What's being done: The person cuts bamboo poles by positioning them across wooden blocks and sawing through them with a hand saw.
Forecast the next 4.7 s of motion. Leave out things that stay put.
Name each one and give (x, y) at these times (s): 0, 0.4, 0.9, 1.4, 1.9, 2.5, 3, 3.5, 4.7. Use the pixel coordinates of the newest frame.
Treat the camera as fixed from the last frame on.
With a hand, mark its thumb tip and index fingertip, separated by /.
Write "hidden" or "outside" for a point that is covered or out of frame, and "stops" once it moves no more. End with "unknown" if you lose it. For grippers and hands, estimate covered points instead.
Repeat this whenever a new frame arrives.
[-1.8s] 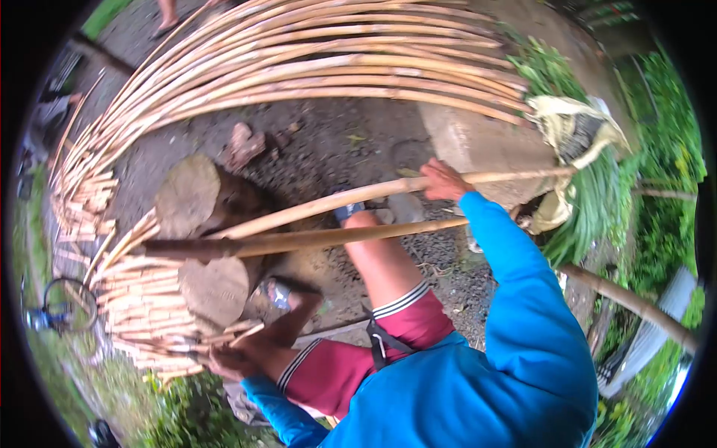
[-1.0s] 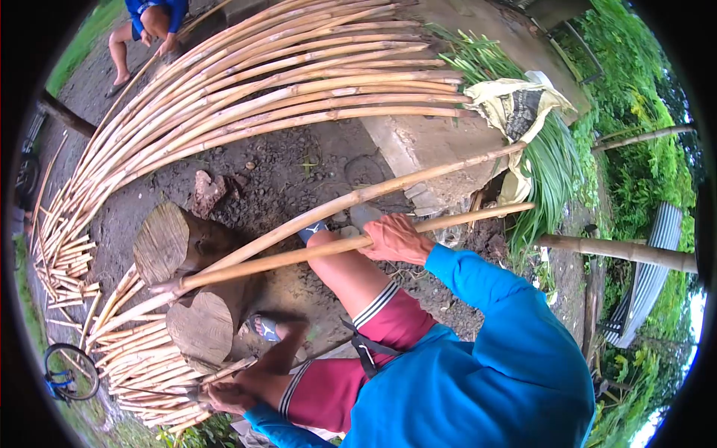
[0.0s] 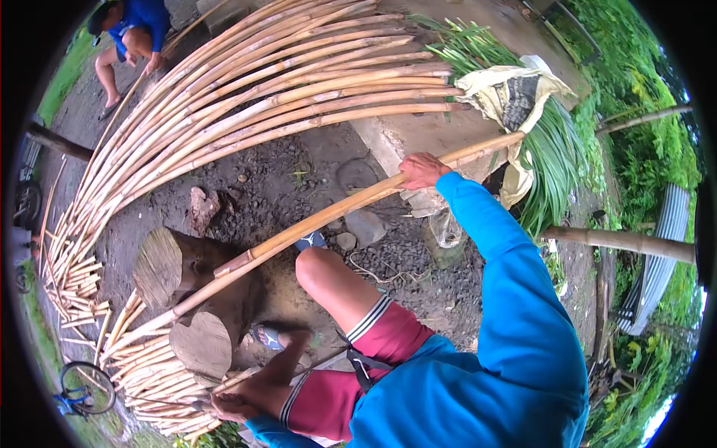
hand saw: (199, 404) (200, 404) (201, 393) (231, 318) (229, 294) (238, 297) (237, 295) (233, 301) (207, 400)
shorter bamboo pole with dark tip: (364, 198) (341, 196) (326, 198) (337, 202) (343, 199) (359, 200) (350, 197) (339, 193) (214, 69)
left hand: (209, 395)/(218, 392) (216, 394)/(220, 397) (220, 391)/(223, 391) (253, 341)/(262, 342) (244, 315)/(255, 320) (252, 321)/(266, 327) (249, 314)/(265, 323) (241, 313)/(253, 322) (236, 417)/(249, 416)
right hand: (399, 187)/(412, 175) (394, 189)/(406, 173) (394, 190)/(404, 178) (399, 195)/(401, 180) (401, 194)/(400, 181) (405, 184)/(402, 179) (412, 190)/(404, 179) (410, 190)/(403, 176) (356, 165)/(365, 157)

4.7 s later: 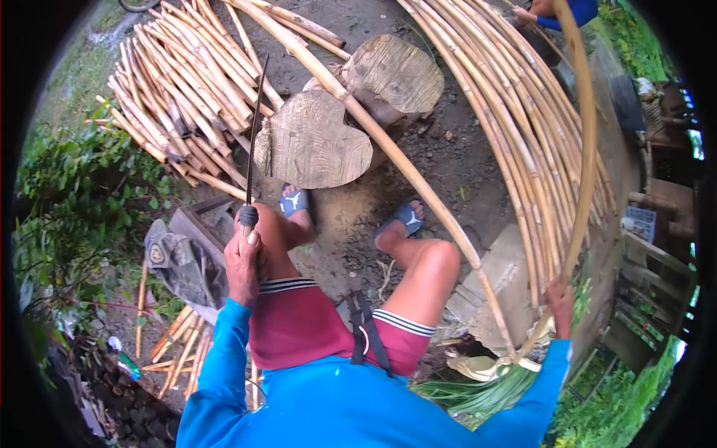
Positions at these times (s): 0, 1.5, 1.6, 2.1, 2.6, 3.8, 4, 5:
hand saw: (251, 174) (209, 171) (209, 171) (195, 168) (207, 168) (344, 187) (357, 184) (383, 203)
shorter bamboo pole with dark tip: (588, 157) (322, 87) (320, 88) (327, 73) (512, 165) (475, 226) stops
long bamboo pole: (398, 157) (398, 157) (398, 157) (398, 157) (398, 157) (398, 157) (398, 157) (379, 150)
left hand: (251, 232)/(255, 247) (244, 231)/(242, 238) (244, 232)/(242, 239) (241, 228)/(239, 240) (252, 236)/(247, 242) (327, 234)/(323, 237) (343, 231)/(335, 234) (365, 234)/(355, 233)
right hand: (538, 289)/(541, 292) (298, 59)/(305, 58) (297, 61)/(304, 60) (314, 48)/(327, 48) (540, 251)/(546, 246) (583, 267)/(536, 242) (593, 360)/(543, 337) (430, 171)/(422, 180)

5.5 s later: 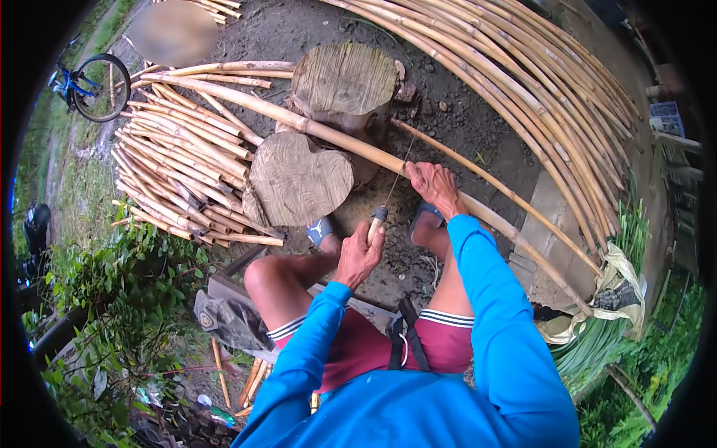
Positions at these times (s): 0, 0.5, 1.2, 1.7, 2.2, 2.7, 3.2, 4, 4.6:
hand saw: (388, 198) (376, 218) (380, 211) (394, 180) (373, 217) (372, 227) (395, 189) (376, 227) (397, 184)
left hand: (383, 231)/(370, 236) (372, 255)/(363, 256) (374, 243)/(365, 247) (380, 227)/(370, 231) (366, 253)/(361, 252) (362, 267)/(355, 267) (378, 235)/(371, 237) (369, 269)/(363, 267) (378, 238)/(372, 235)
right hand: (409, 164)/(419, 177) (407, 167)/(421, 177) (416, 188)/(423, 184) (416, 191)/(422, 187) (416, 191)/(422, 188) (424, 204)/(429, 197) (432, 206)/(444, 211) stops

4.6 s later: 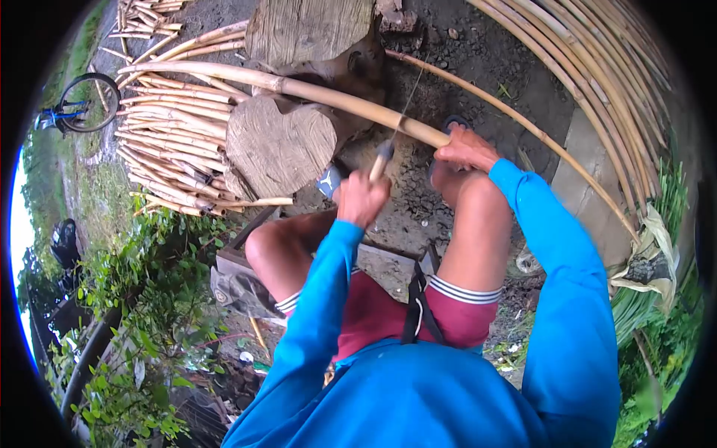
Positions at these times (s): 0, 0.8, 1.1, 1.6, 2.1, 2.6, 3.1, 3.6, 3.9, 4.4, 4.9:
hand saw: (395, 131) (374, 192) (389, 131) (371, 183) (370, 192) (393, 139) (392, 146) (373, 189) (392, 144) (370, 193) (370, 183)
long bamboo pole: (375, 113) (380, 114) (374, 112) (374, 111) (374, 111) (372, 108) (350, 99) (344, 95) (351, 102) (361, 108) (368, 112)
left hand: (377, 198)/(372, 193) (365, 235)/(359, 231) (378, 186)/(371, 192) (362, 232)/(354, 233) (359, 230)/(354, 225) (372, 196)/(368, 200) (373, 200)/(365, 205) (362, 236)/(358, 235) (377, 201)/(374, 200) (366, 227)/(361, 225) (364, 216)/(358, 215)
right hand: (445, 154)/(458, 158) (441, 156)/(456, 160) (442, 155)/(459, 160) (442, 156)/(458, 160) (441, 156)/(455, 158) (438, 157)/(449, 160) (436, 154)/(442, 151) (440, 157)/(446, 155) stops

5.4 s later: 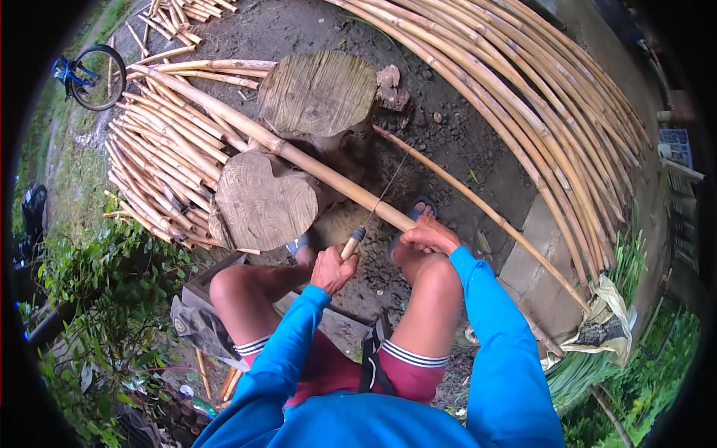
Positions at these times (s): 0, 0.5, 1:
hand saw: (369, 217) (351, 248) (343, 258)
left hand: (355, 257)/(347, 258) (341, 287)/(330, 288) (330, 296)/(328, 293)

